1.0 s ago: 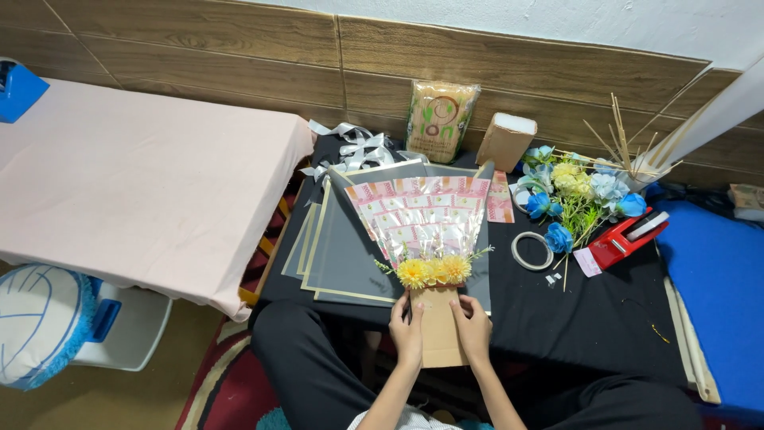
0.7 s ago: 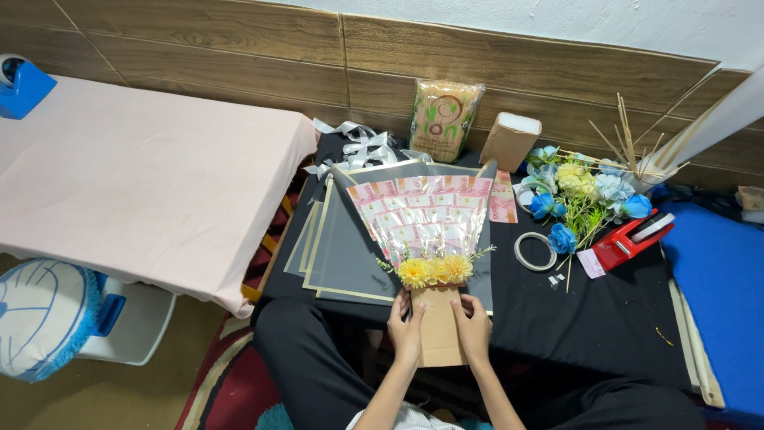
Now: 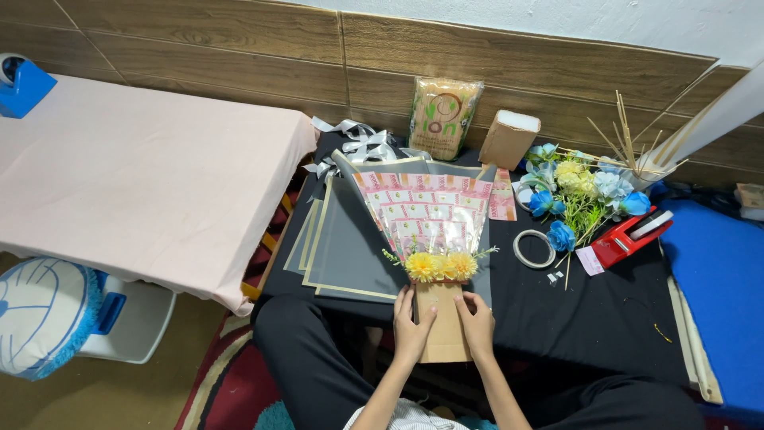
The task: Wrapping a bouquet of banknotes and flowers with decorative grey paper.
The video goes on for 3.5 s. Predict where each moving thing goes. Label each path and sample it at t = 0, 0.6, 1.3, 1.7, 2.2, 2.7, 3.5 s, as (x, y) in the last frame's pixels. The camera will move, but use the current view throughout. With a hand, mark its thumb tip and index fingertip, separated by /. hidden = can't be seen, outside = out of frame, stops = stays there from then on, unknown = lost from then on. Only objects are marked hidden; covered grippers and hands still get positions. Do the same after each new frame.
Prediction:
right hand: (457, 296)/(457, 297) (458, 295)/(459, 295) (524, 287)/(520, 280) (638, 246)/(632, 246) (626, 230)/(630, 237) (605, 243)/(604, 246) (576, 270)/(575, 272)

